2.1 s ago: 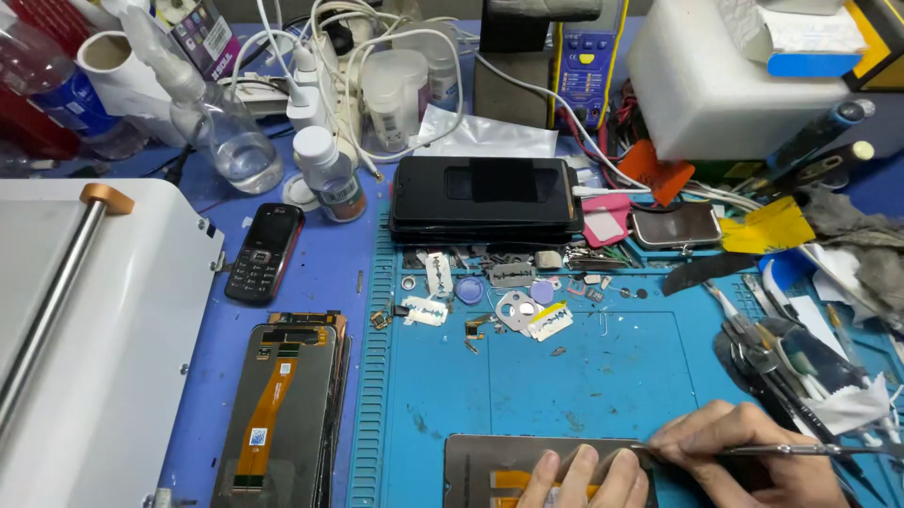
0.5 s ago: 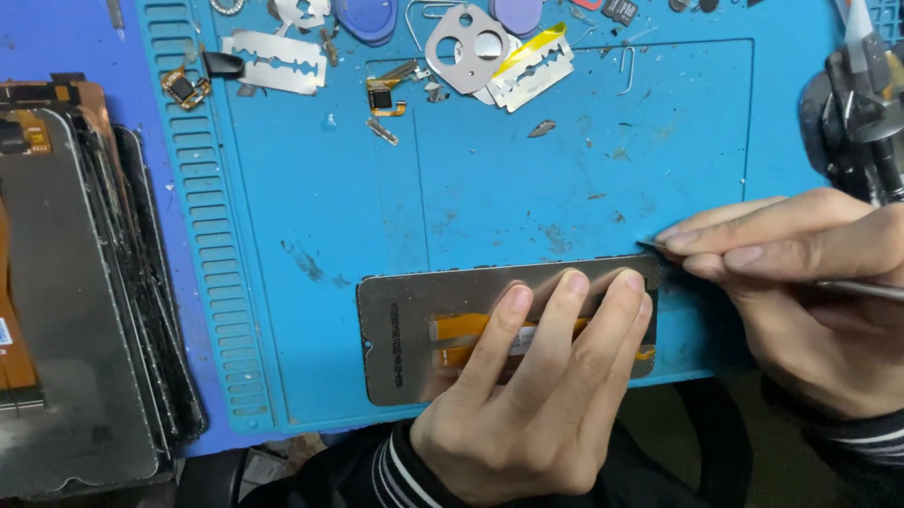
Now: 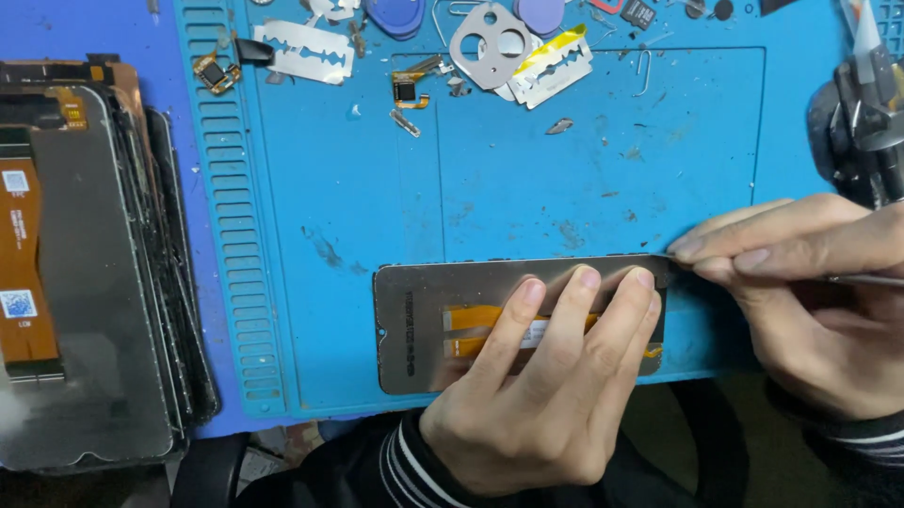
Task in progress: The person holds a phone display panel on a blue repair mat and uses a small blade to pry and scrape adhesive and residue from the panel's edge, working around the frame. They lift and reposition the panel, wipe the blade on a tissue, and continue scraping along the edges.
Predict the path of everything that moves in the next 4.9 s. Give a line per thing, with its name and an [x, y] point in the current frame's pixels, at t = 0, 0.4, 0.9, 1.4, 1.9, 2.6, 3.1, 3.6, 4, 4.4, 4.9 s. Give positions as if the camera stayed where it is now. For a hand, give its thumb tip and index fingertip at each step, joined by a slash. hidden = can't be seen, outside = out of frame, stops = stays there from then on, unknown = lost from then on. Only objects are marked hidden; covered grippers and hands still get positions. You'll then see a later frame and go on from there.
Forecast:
metal craft knife: [826, 278] [824, 273] [822, 279] [792, 279] [783, 287] [795, 274] [799, 276] [788, 268] [784, 267] [801, 278] [775, 283]
left hand: [633, 319]/[643, 277] [627, 318]/[638, 282] [625, 318]/[637, 281] [630, 320]/[631, 283] [624, 321]/[626, 283] [630, 325]/[626, 286] [625, 316]/[622, 286] [627, 323]/[633, 284] [625, 315]/[622, 284] [630, 318]/[622, 290] [632, 330]/[635, 284]
right hand: [709, 266]/[764, 251] [707, 256]/[757, 252] [722, 247]/[781, 246] [688, 274]/[740, 259] [684, 284]/[734, 260] [694, 270]/[735, 243] [699, 272]/[735, 251] [672, 263]/[688, 271] [673, 262]/[704, 274] [693, 269]/[746, 249] [667, 280]/[732, 252]

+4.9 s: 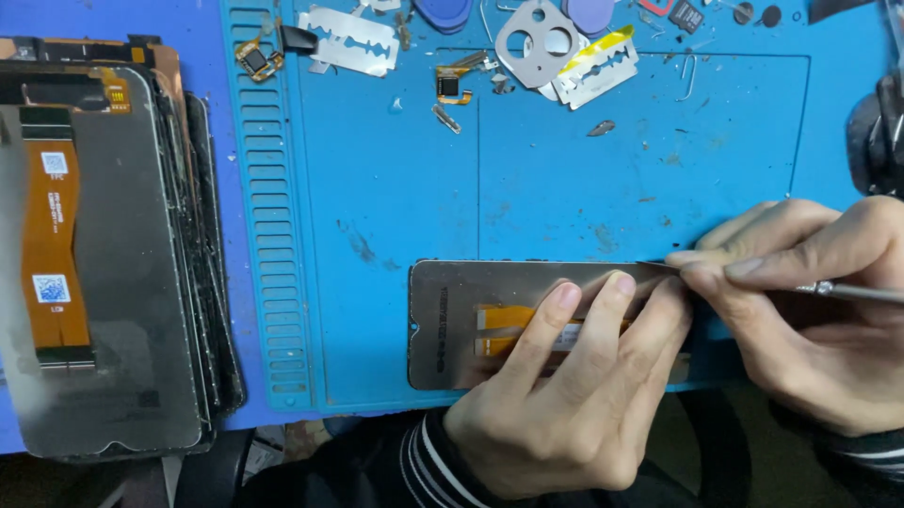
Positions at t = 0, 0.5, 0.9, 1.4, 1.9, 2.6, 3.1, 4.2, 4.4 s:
metal craft knife: [816, 288] [850, 281] [837, 285] [846, 287] [841, 285] [874, 286] [834, 287] [823, 280] [837, 284]
right hand: [699, 280]/[774, 255] [730, 265]/[794, 246] [715, 276]/[787, 254] [722, 278]/[792, 255] [716, 273]/[796, 256] [751, 271]/[812, 258] [709, 280]/[774, 255] [696, 282]/[764, 274] [713, 284]/[779, 262]

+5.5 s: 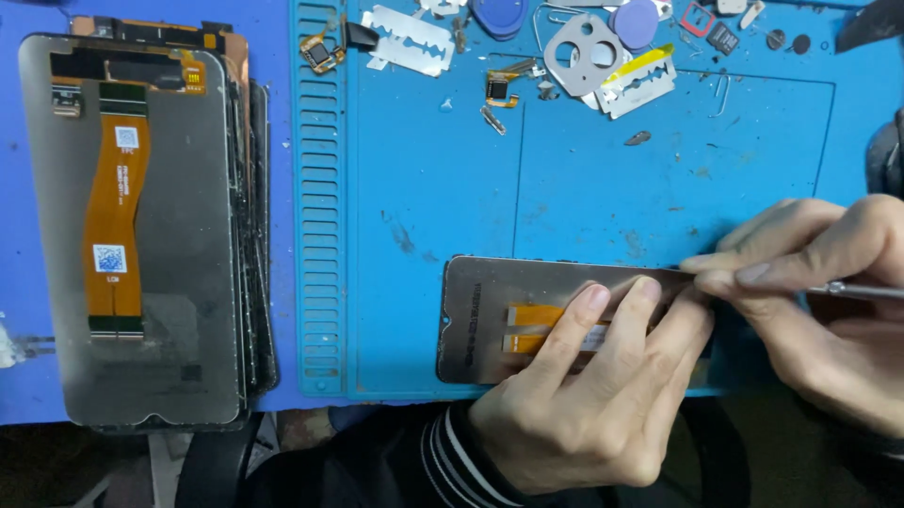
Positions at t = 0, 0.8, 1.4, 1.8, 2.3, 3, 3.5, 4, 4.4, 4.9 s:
phone display panel with orange flex cable: [575, 325] [577, 326] [579, 326] [575, 326] [577, 326] [579, 330] [580, 331] [581, 331] [588, 335] [629, 349]
metal craft knife: [831, 288] [834, 245] [800, 265] [820, 259] [793, 266] [789, 263] [796, 243] [826, 263] outside outside
left hand: [691, 325]/[684, 291] [687, 329]/[688, 294] [677, 333]/[696, 293] [689, 335]/[689, 295] [681, 342]/[700, 297] [684, 343]/[697, 302] [689, 352]/[698, 304] [691, 338]/[695, 299] [726, 411]/[796, 404] [583, 406]/[561, 317]
right hand: [715, 287]/[780, 265] [744, 269]/[777, 239] [696, 286]/[744, 264] [719, 281]/[766, 258] [678, 278]/[741, 273] [683, 284]/[738, 275] [697, 277]/[725, 272] [706, 283]/[768, 271] [834, 283]/[873, 270] [830, 294]/[886, 288]

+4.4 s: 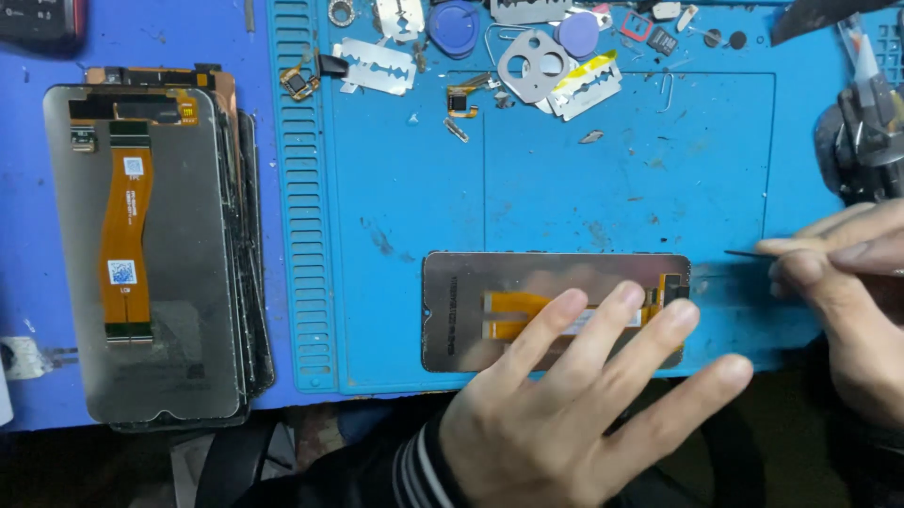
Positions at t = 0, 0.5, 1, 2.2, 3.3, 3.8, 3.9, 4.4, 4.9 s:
phone display panel with orange flex cable: [557, 312] [591, 319] [603, 313] [589, 312] stops
metal craft knife: [864, 265] [882, 284] [859, 283] [821, 264] [741, 247] [734, 241] [755, 248] [745, 248] [736, 248]
left hand: [687, 375]/[737, 356] [554, 376]/[525, 292] [658, 376]/[664, 337] [665, 292]/[652, 289] [621, 299]/[634, 296] [620, 305]/[633, 292] [638, 289]/[637, 289] [621, 294]/[638, 290] [620, 301]/[630, 302]
right hand: [800, 257]/[832, 242] [795, 268]/[842, 257] [796, 277]/[821, 239] [716, 272]/[741, 280] [661, 263]/[690, 244] [652, 262]/[688, 236] [658, 252]/[716, 231] [650, 259]/[703, 232] [645, 257]/[690, 230]

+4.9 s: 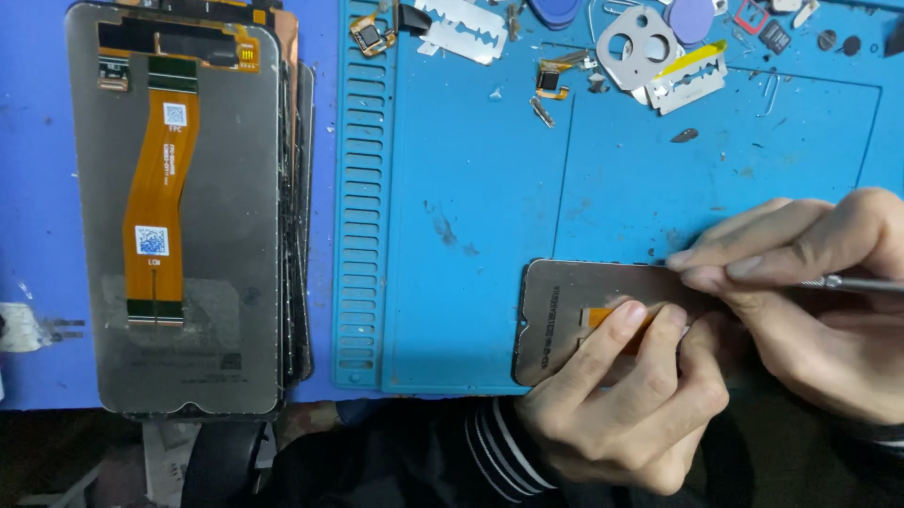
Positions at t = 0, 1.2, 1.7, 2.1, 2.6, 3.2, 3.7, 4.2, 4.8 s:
metal craft knife: [828, 282] [799, 282] [804, 278] [833, 267] [836, 235] [818, 272] [842, 254] [809, 277] [788, 285]
right hand: [713, 278]/[776, 257] [694, 287]/[749, 270] [699, 290]/[754, 268] [711, 277]/[786, 259] [707, 267]/[772, 254] [703, 282]/[759, 276] [715, 264]/[788, 259] [702, 285]/[757, 270] [691, 294]/[729, 275]

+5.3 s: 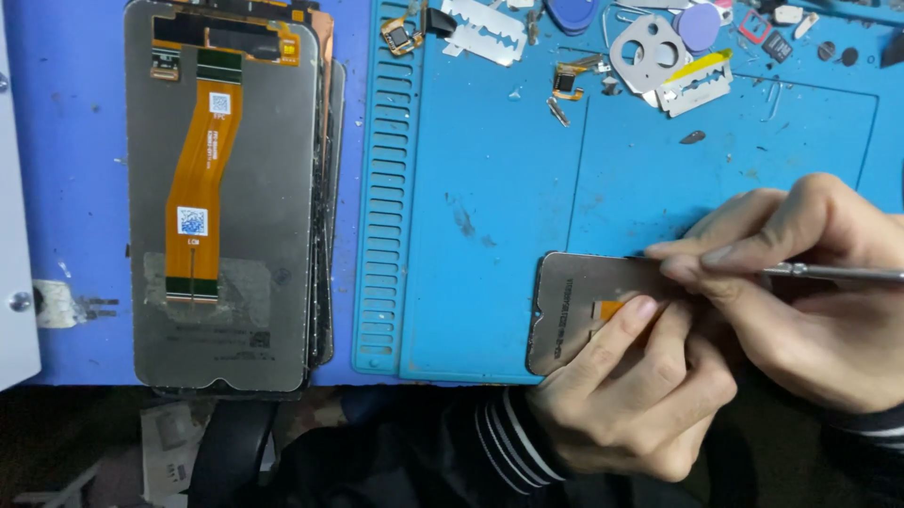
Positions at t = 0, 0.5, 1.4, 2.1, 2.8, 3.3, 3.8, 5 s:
phone display panel with orange flex cable: [655, 320] [659, 326] [655, 323] [656, 322] [655, 323] [654, 325] [653, 324] [712, 322]
metal craft knife: [797, 270] [811, 279] [797, 282] [813, 253] [749, 265] [743, 273] [742, 264] hidden
left hand: [706, 333]/[709, 328] [699, 329]/[709, 324] [707, 333]/[716, 323] [707, 333]/[711, 324] [706, 333]/[719, 331] [704, 342]/[719, 330] [701, 343]/[711, 333] [702, 377]/[751, 350]
right hand: [698, 279]/[745, 269] [705, 285]/[770, 276] [701, 289]/[741, 271] [691, 268]/[759, 266] [647, 268]/[704, 276] [650, 279]/[702, 281] [658, 275]/[716, 278] outside/[903, 310]

